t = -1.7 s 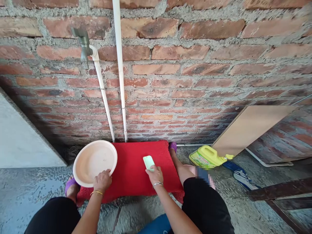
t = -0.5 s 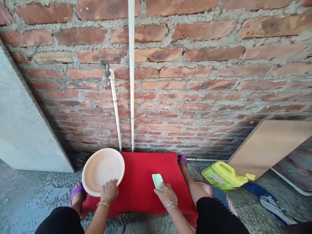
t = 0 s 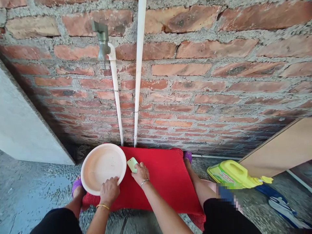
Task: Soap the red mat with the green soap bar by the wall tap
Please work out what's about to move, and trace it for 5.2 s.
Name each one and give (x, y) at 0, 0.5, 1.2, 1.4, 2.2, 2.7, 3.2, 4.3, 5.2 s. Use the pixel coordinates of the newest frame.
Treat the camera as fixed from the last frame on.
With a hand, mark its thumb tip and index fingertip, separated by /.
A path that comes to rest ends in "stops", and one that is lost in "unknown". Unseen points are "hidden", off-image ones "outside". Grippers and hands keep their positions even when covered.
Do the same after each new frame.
green soap bar: (133, 165) (167, 163) (176, 163) (164, 158) (183, 158) (131, 151) hidden (137, 165) (178, 174)
right hand: (134, 173)/(135, 168) (164, 169)/(166, 167) (168, 164)/(171, 162) (161, 161)/(164, 159) (176, 159)/(178, 158) (133, 157)/(133, 153) unknown

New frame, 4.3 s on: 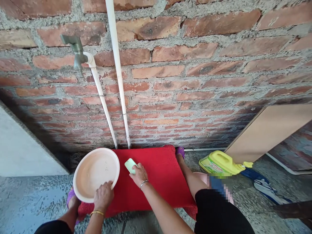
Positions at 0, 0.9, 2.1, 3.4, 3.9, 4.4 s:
green soap bar: (131, 166) (170, 170) (182, 171) (140, 162) (186, 172) (184, 174)
right hand: (132, 174)/(133, 169) (169, 178)/(170, 174) (179, 174)/(182, 173) (147, 166)/(149, 162) (183, 173)/(185, 174) (182, 176)/(185, 179)

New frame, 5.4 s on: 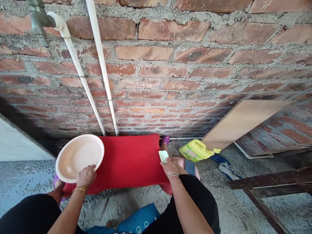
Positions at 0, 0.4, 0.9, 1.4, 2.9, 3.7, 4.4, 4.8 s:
green soap bar: (164, 157) (164, 156) (166, 160) (124, 170) (146, 177) (100, 186) (101, 175) (143, 169)
right hand: (162, 161)/(165, 160) (162, 160)/(164, 159) (162, 161)/(166, 162) (126, 179)/(128, 171) (146, 186)/(148, 179) (106, 197)/(106, 187) (104, 185)/(104, 177) (139, 175)/(142, 173)

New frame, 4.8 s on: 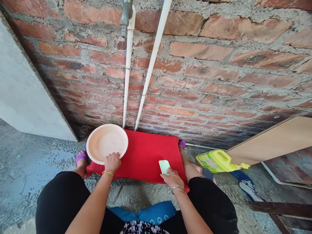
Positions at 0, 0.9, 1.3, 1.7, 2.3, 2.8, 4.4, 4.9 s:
green soap bar: (165, 168) (169, 166) (171, 165) (183, 168) (176, 167) (167, 163) (167, 159) (171, 160)

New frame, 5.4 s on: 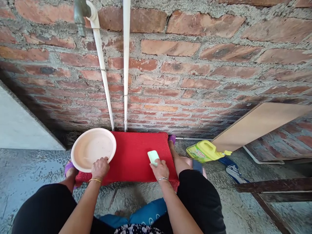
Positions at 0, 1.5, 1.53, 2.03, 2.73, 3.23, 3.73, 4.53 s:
green soap bar: (154, 158) (140, 161) (138, 161) (142, 162) (136, 158) (141, 153) (159, 154) (146, 157)
right hand: (150, 163)/(153, 162) (139, 168)/(142, 164) (137, 169)/(140, 165) (141, 170)/(144, 166) (135, 165)/(137, 162) (139, 159)/(141, 158) (152, 156)/(154, 157) (145, 163)/(147, 161)

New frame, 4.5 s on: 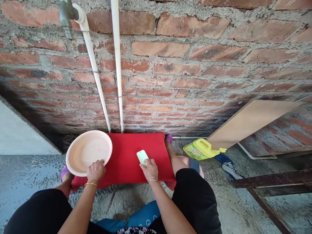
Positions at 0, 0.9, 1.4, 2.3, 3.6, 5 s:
green soap bar: (143, 158) (156, 159) (145, 162) (125, 168) (130, 150) (150, 147)
right hand: (142, 163)/(144, 162) (154, 164)/(157, 164) unknown

